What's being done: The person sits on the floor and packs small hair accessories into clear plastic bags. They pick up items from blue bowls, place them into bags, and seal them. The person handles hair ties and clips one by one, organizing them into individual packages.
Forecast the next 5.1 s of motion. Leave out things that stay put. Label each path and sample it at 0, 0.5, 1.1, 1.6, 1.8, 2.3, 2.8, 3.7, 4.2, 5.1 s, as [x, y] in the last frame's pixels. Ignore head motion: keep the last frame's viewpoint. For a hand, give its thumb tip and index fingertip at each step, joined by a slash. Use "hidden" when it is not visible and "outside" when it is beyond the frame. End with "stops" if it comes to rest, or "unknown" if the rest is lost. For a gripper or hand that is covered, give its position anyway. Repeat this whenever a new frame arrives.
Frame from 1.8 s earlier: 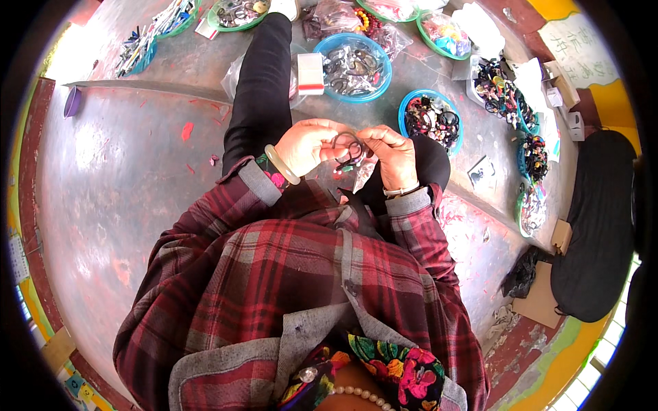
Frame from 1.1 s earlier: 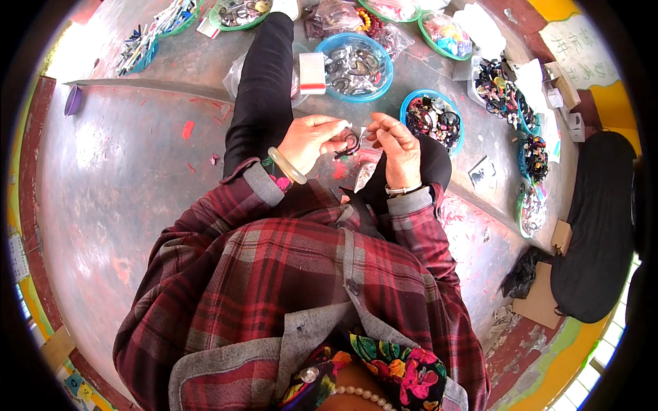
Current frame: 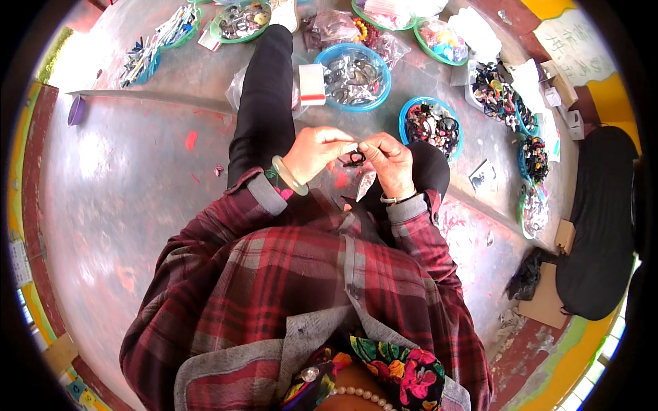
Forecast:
clear bag with black hair ties: [355, 157] [356, 158] [332, 75] hidden hidden hidden hidden hidden hidden hidden
stack of plastic bags with red strip: [311, 84] [311, 84] [311, 84] [311, 84] [311, 84] [312, 87] [315, 86] [352, 149] [343, 161] [349, 164]
left hand: [352, 145]/[354, 145] [346, 144]/[347, 148] [321, 66]/[323, 67] [324, 118]/[329, 122] [308, 111]/[310, 112] [305, 99]/[307, 103] [311, 95]/[312, 94] [356, 145]/[366, 143] [356, 160]/[364, 160] [355, 163]/[364, 159]
right hand: [363, 149]/[362, 150] [366, 148]/[365, 149] [375, 135]/[366, 135] [368, 139]/[357, 142] [367, 139]/[357, 142] [362, 143]/[353, 146] [354, 144]/[347, 148] [366, 139]/[361, 134] [360, 147]/[363, 126] [363, 144]/[367, 131]

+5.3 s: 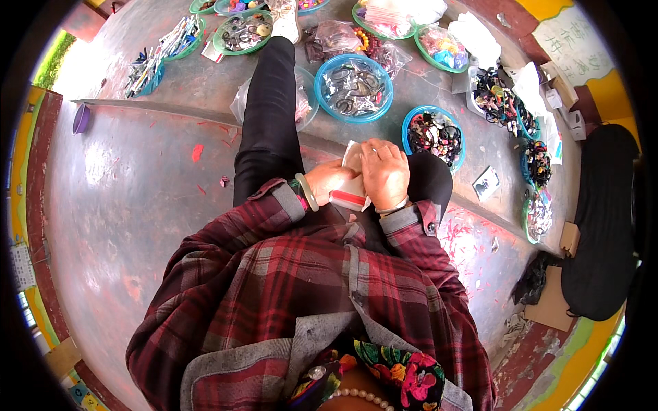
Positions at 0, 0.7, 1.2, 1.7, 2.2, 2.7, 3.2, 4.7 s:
stack of plastic bags with red strip: [352, 178] [348, 178] [349, 181] [318, 120] [322, 91] stops
single clear plastic bag with red strip: hidden hidden [367, 172] [366, 160] [362, 162] [368, 145] [353, 130] [362, 145]
left hand: [357, 174]/[368, 168] [355, 182]/[365, 170] [355, 190]/[366, 178] [320, 122]/[322, 113] [313, 92]/[312, 86] [358, 164]/[368, 156] [342, 132]/[350, 135] [349, 149]/[354, 154]
right hand: [366, 156]/[368, 146] [367, 154]/[370, 152] [380, 147]/[383, 147] [394, 140]/[392, 142] [385, 141]/[384, 145] [401, 135]/[397, 138] [379, 148]/[377, 151] [368, 157]/[375, 160]

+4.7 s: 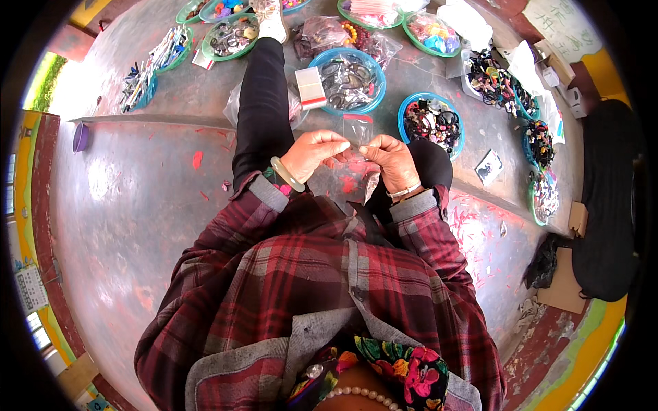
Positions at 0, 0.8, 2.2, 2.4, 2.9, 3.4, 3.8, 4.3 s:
single clear plastic bag with red strip: [356, 138] [348, 143] [366, 127] [360, 129] [370, 121] [371, 121] [365, 124] [364, 133]
left hand: [342, 142]/[348, 147] [339, 128]/[351, 132] [345, 141]/[353, 144] [343, 141]/[349, 140] [314, 382]/[380, 384] [323, 116]/[327, 135] [345, 137]/[352, 139] [348, 143]/[350, 144]
right hand: [363, 149]/[370, 151] [357, 157]/[365, 159] [370, 144]/[368, 145] [366, 145]/[363, 147] [374, 139]/[372, 144] [375, 139]/[373, 144] [371, 142]/[369, 146] [364, 149]/[360, 146]

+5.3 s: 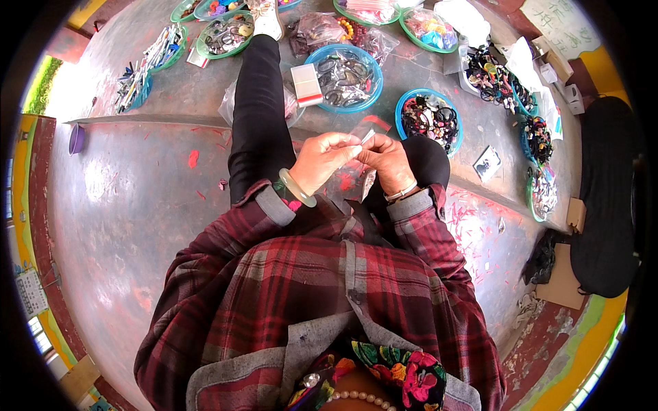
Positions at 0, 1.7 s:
single clear plastic bag with red strip: [365, 138] [351, 141]
left hand: [355, 148]/[359, 141] [336, 138]/[343, 134]
right hand: [356, 152]/[360, 154] [371, 142]/[362, 143]

